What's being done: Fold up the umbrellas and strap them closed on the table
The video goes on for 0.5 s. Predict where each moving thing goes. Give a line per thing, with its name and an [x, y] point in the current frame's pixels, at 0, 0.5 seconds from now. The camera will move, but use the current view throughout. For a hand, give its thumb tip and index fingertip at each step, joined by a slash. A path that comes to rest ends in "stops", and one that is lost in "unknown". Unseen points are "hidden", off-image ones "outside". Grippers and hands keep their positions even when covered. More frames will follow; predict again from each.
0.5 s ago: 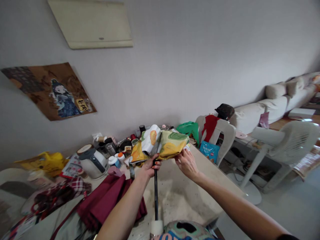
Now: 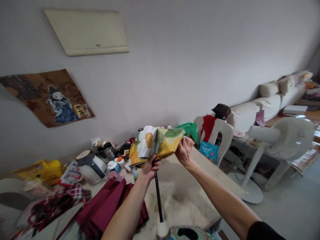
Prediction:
yellow and white patterned umbrella: [155, 147] [138, 142]
left hand: [158, 155]/[155, 156] [143, 148]/[142, 151]
right hand: [176, 145]/[175, 143] [189, 139]/[188, 140]

